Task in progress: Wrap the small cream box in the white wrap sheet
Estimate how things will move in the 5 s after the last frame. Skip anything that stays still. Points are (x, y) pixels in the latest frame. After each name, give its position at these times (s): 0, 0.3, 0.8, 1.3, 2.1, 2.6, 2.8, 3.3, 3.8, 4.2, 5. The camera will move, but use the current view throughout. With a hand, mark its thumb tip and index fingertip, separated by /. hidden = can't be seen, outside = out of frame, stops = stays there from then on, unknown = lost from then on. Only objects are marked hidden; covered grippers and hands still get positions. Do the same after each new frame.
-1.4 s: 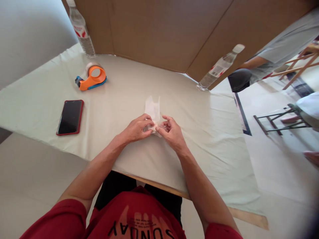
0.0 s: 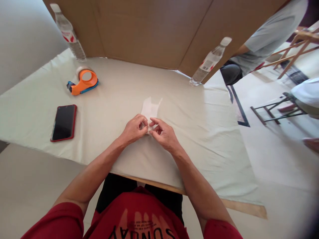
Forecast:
white translucent bubble wrap sheet: (150, 114) (150, 114) (151, 113) (151, 115) (150, 115) (151, 115) (152, 115) (152, 116) (149, 114) (148, 121) (143, 128)
left hand: (145, 127)/(146, 127) (145, 127)/(146, 128) (153, 122)/(146, 125) (148, 126)/(148, 123) (148, 126)/(151, 122) (149, 126)/(155, 121) (149, 126)/(155, 121) (149, 126)/(155, 121) (148, 126)/(156, 121) (147, 124)/(144, 115) (144, 133)/(150, 122)
right hand: (151, 131)/(149, 119) (151, 131)/(147, 121) (150, 130)/(150, 116) (161, 116)/(156, 108) (155, 108)/(153, 110) (155, 108)/(151, 101) (158, 106)/(159, 101) (152, 109)/(154, 109) (150, 103)/(154, 104) (149, 114)/(153, 115) (148, 131)/(146, 133)

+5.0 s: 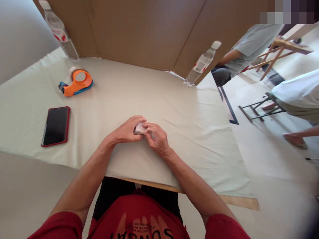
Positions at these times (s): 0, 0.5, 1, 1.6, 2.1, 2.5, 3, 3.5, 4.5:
white translucent bubble wrap sheet: (140, 129) (148, 129) (145, 128) (144, 132) stops
left hand: (141, 134)/(147, 123) (145, 130)/(146, 126) (146, 127)/(142, 129) (145, 133)/(146, 129) (144, 133)/(146, 129) (144, 133)/(147, 129) (144, 132)/(147, 129) (145, 132)/(148, 129) (144, 132)/(147, 126)
right hand: (145, 132)/(144, 134) (145, 133)/(146, 127) (145, 128)/(147, 119) (149, 122)/(148, 125) stops

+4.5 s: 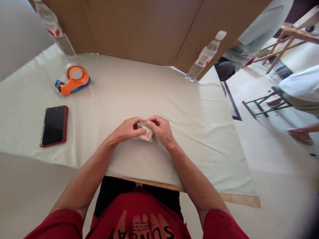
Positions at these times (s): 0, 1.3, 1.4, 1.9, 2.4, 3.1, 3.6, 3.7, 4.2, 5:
left hand: (143, 131)/(147, 125) (144, 130)/(144, 130) (144, 129)/(144, 131) (144, 129)/(144, 131) (145, 130)/(144, 129) (144, 130)/(145, 128) (143, 130)/(144, 128) stops
right hand: (147, 121)/(147, 123) (145, 124)/(144, 127) (146, 124)/(145, 127) (146, 126)/(145, 130) (144, 131)/(144, 129) (149, 127)/(148, 122) (145, 129)/(144, 128) (145, 129)/(144, 129) (145, 129)/(146, 130) (146, 129)/(146, 130)

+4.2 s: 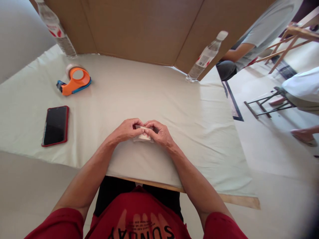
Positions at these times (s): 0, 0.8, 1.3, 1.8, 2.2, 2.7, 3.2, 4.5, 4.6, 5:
left hand: (144, 130)/(144, 129) (143, 131)/(142, 130) (143, 131)/(142, 129) (144, 129)/(143, 128) (145, 133)/(144, 128) (144, 133)/(144, 128) (144, 134)/(144, 121) (145, 138)/(150, 127) stops
right hand: (145, 130)/(146, 130) (146, 129)/(146, 131) (146, 128)/(145, 129) (147, 127)/(146, 128) (147, 128)/(146, 130) (146, 130)/(145, 132) (147, 130)/(146, 129) (150, 130)/(149, 131) (151, 133)/(148, 132) (149, 127)/(147, 129)

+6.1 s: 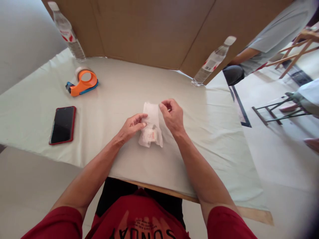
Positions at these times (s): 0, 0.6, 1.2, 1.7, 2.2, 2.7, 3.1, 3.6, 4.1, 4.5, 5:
white translucent bubble wrap sheet: (151, 126) (152, 119) (150, 118) (149, 129) (150, 133) (150, 132) (140, 134) stops
small cream box with red logo: (150, 135) (150, 135) (150, 135) (150, 135) (150, 130) (184, 131) (180, 129) stops
left hand: (146, 124)/(148, 116) (147, 122)/(141, 115) (129, 114)/(127, 109) (137, 117)/(136, 121) (139, 140)/(137, 120) (138, 143)/(137, 125) (136, 142)/(135, 121) (127, 145)/(124, 128) stops
right hand: (158, 104)/(159, 105) (158, 112)/(159, 118) (167, 110)/(166, 108) (159, 151)/(153, 149) (150, 132)/(149, 123) (182, 131)/(184, 121) (148, 140)/(150, 128) stops

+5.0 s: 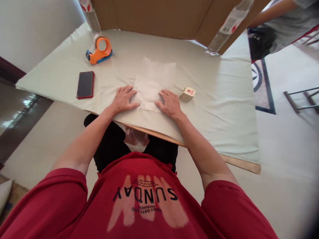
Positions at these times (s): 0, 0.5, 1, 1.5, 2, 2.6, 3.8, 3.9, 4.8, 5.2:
small cream box with red logo: (187, 94) (187, 94) (187, 94) (187, 94) (187, 94) (187, 94) (156, 93) (156, 93) (154, 91) (154, 90)
left hand: (137, 105)/(137, 93) (138, 105)/(138, 94) (139, 105)/(138, 94) (138, 105)/(138, 94) (138, 105)/(137, 94) (138, 105)/(137, 93) (148, 103)/(153, 84) (146, 100)/(152, 84) (147, 94)/(154, 86) (146, 92)/(151, 84)
right hand: (156, 102)/(157, 94) (156, 102)/(158, 94) (156, 102)/(159, 94) (156, 102)/(159, 94) (156, 102)/(158, 94) (157, 102)/(159, 94) (153, 97)/(152, 85) (155, 98)/(154, 86) (155, 97)/(156, 84) (153, 113)/(153, 111)

